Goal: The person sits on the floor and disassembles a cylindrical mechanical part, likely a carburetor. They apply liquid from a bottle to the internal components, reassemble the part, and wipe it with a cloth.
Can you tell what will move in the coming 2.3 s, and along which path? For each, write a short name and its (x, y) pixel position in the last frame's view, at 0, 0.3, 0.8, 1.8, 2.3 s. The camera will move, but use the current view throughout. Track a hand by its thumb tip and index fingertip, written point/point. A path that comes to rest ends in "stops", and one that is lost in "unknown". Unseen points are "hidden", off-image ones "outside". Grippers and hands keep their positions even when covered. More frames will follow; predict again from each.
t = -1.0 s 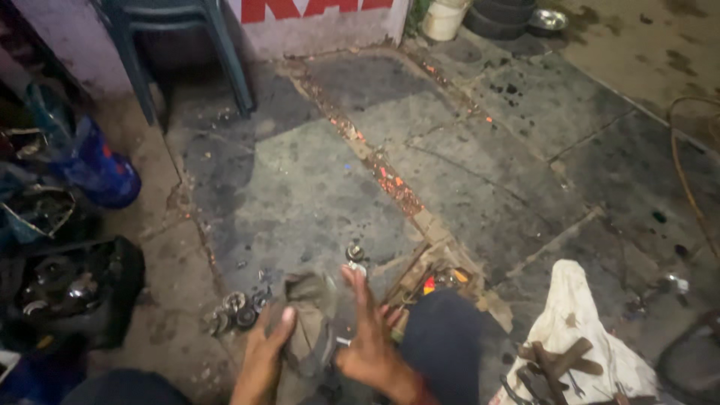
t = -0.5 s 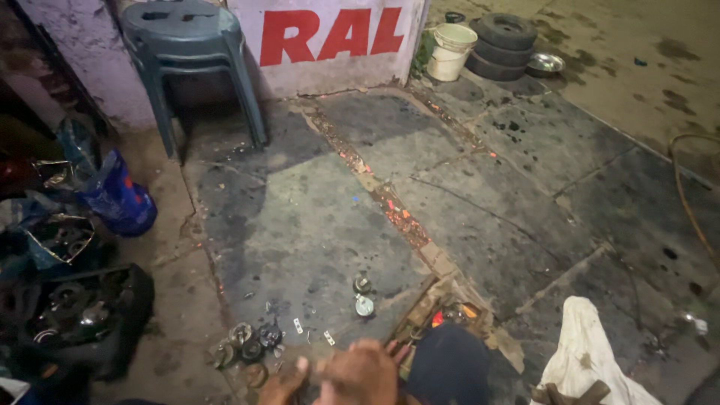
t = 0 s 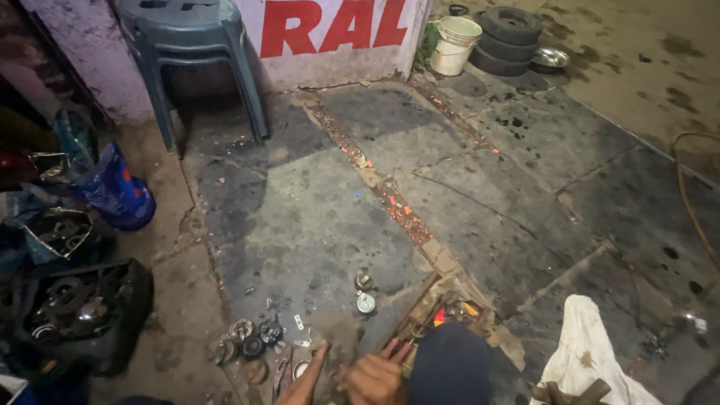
dirty gray cloth: (338, 343) (311, 370) (353, 381) (321, 395) (321, 357)
left hand: (335, 375)/(336, 353) (295, 374)/(291, 361) (322, 393)/(317, 365) (300, 376)/(300, 343) (302, 373)/(300, 350)
right hand: (334, 373)/(338, 324) (320, 378)/(323, 333) (305, 386)/(305, 345) (316, 381)/(315, 350) (321, 380)/(319, 354)

